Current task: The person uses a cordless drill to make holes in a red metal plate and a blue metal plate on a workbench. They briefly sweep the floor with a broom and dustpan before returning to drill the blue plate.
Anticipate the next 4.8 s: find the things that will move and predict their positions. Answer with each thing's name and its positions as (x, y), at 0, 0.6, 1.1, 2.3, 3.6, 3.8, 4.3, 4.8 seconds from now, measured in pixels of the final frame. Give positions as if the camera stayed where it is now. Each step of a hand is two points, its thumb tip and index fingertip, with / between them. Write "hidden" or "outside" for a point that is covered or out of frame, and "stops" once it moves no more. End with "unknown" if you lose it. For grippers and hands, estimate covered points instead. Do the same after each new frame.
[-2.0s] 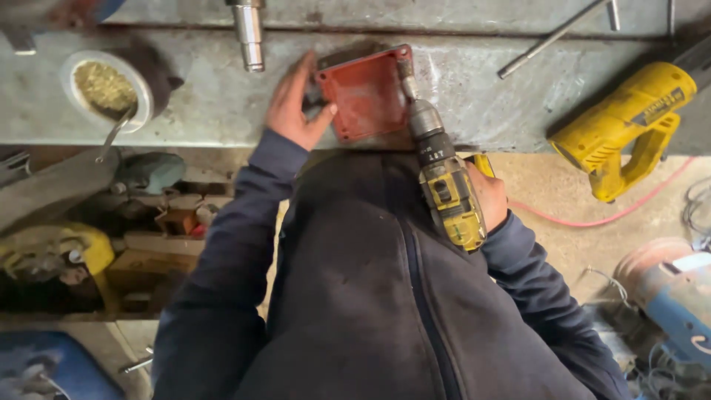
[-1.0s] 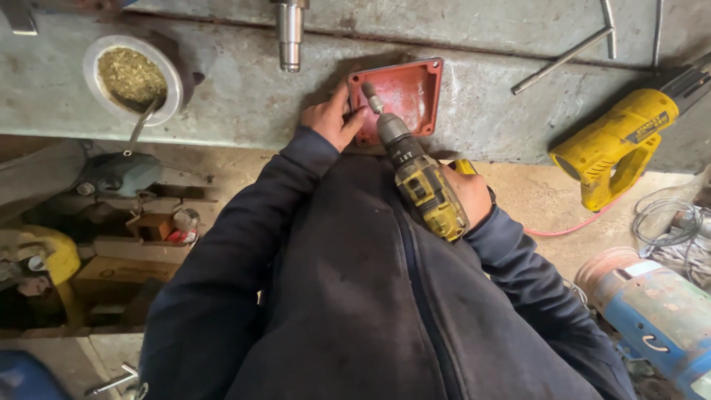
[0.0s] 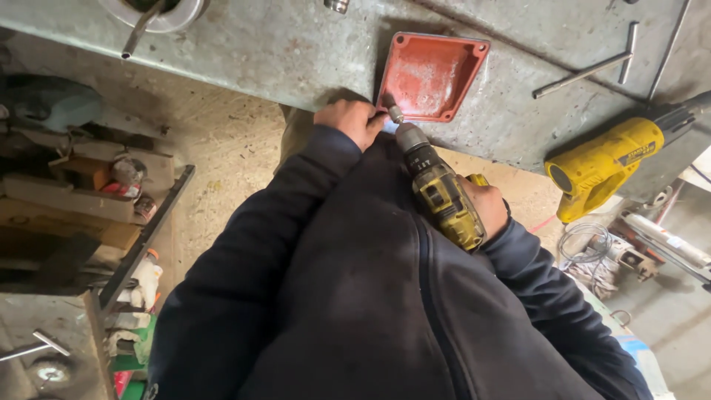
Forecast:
yellow and black cordless drill: (439, 191) (429, 192) (426, 195) (397, 200) (394, 187) (395, 183) (396, 185) (389, 188)
left hand: (389, 117)/(375, 116) (386, 118)/(373, 115) (388, 119)/(370, 116) (390, 122)/(373, 122) (382, 120)/(385, 116) (382, 123)/(376, 119) (387, 119)/(374, 121) (371, 121)/(371, 115)
right hand: (438, 209)/(443, 183) (430, 209)/(436, 183) (424, 214)/(432, 193) (390, 221)/(405, 187) (388, 206)/(400, 175) (387, 201)/(400, 171) (387, 210)/(401, 174) (388, 205)/(403, 182)

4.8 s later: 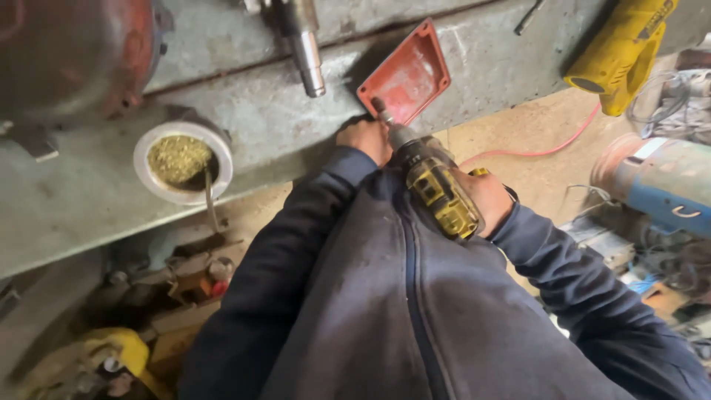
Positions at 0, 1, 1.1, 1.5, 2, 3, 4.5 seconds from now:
yellow and black cordless drill: (433, 187) (441, 143) (441, 145) (425, 155) (420, 161) (419, 154) (506, 171)
square metal cover, red inside and blue outside: (404, 78) (360, 71) (356, 65) (327, 65) (316, 63) (311, 60) (358, 71)
left hand: (385, 135)/(381, 128) (386, 133)/(374, 139) (380, 132)/(371, 141) (355, 139)/(351, 141) (354, 131)/(347, 124) (354, 127)/(352, 124) (404, 138)/(412, 125)
right hand: (442, 202)/(443, 175) (449, 178)/(451, 147) (449, 177)/(451, 145) (442, 178)/(441, 149) (437, 176)/(436, 144) (436, 171)/(436, 141) (505, 189)/(505, 167)

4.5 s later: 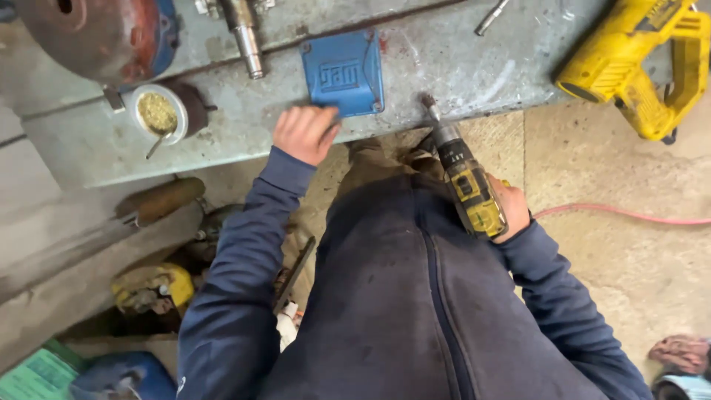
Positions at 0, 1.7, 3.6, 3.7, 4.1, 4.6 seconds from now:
yellow and black cordless drill: (467, 183) (479, 132) (531, 121) (522, 117) (505, 96) (508, 52)
square metal cover, red inside and blue outside: (343, 74) (386, 47) stops
mate cup with metal rim and straw: (164, 112) (253, 135) hidden (193, 138) (181, 140) (153, 140)
left hand: (336, 123)/(336, 110) (209, 102)/(231, 71) unknown
right hand: (463, 204)/(466, 179) (459, 155)/(469, 117) (496, 149)/(498, 142) (480, 136)/(484, 125) (464, 121)/(479, 89) (473, 80)/(481, 48)

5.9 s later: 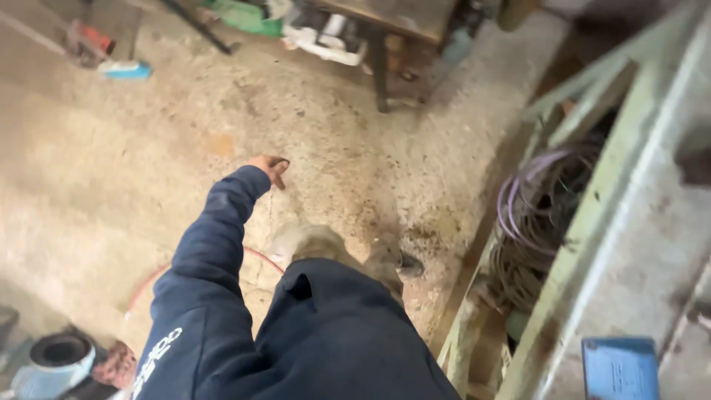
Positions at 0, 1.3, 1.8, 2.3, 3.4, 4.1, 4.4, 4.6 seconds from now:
blue-headed broom with wooden handle: (39, 37) (39, 37) (39, 37) outside outside (82, 345) (153, 395) outside
red dustpan with long wooden handle: (89, 39) (89, 39) (89, 39) (89, 39) outside (45, 71) (162, 114) (217, 132)
left hand: (290, 166)/(287, 161) (100, 216)/(112, 219) (18, 168)/(27, 171) outside outside (51, 55)/(52, 46) (168, 115)/(178, 111) (220, 140)/(231, 133)
right hand: (566, 380)/(596, 385) (187, 54)/(190, 55) (69, 8)/(81, 8) outside outside outside outside outside

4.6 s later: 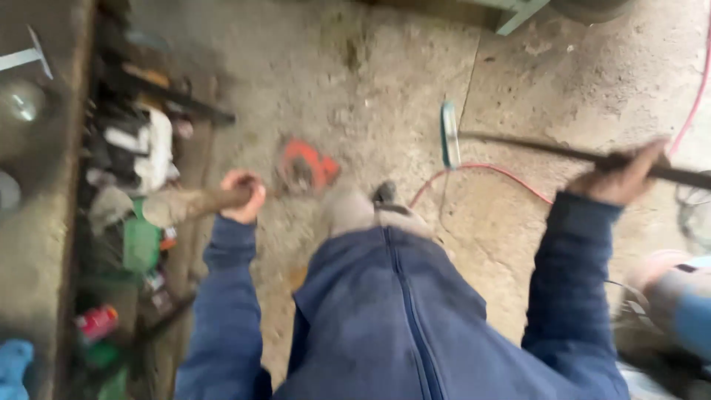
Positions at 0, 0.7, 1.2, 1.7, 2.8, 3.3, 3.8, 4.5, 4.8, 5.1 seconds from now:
blue-headed broom with wooden handle: (589, 159) (555, 14) (498, 16) (420, 49) outside (375, 2) outside outside outside outside
red dustpan with long wooden handle: (256, 193) (289, 68) (290, 16) (280, 21) (262, 36) (241, 39) (246, 58) (226, 62) (209, 59) (214, 66)
left hand: (263, 189)/(255, 180) (290, 34)/(285, 23) (308, 1)/(295, 3) outside/(286, 5) (272, 14)/(259, 13) (246, 11)/(238, 19) (246, 21)/(237, 32) (227, 46)/(221, 52) (217, 42)/(216, 63) (217, 42)/(214, 56)
right hand: (668, 155)/(640, 166) outside outside outside outside outside outside outside outside outside

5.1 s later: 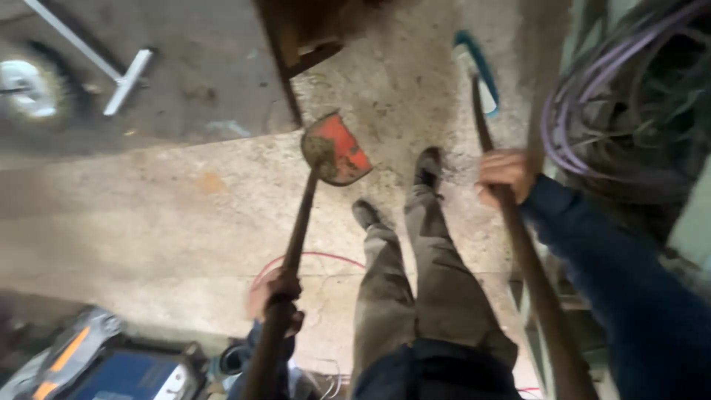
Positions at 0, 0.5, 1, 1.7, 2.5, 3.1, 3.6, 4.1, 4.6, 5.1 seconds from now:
blue-headed broom with wooden handle: (505, 200) (449, 274) (378, 323) (365, 342) (389, 336) (333, 325) (516, 352) (461, 291) (407, 310) (262, 323)
red dustpan with long wooden handle: (298, 239) (283, 261) (262, 287) (268, 295) (209, 308) (216, 284) (229, 266) (239, 252) (207, 272) (177, 292)
left hand: (298, 311)/(288, 293) (291, 311)/(282, 290) (252, 333)/(248, 312) (248, 345)/(245, 324) (202, 367)/(200, 346) (174, 338)/(170, 312) unknown
right hand: (485, 174)/(490, 175) (427, 259)/(436, 256) (360, 298)/(370, 299) (358, 318)/(368, 322) (374, 309)/(380, 309) (321, 310)/(331, 310) (517, 310)/(516, 318) (447, 255)/(456, 260) (373, 281)/(378, 280) (251, 308)/(258, 305)

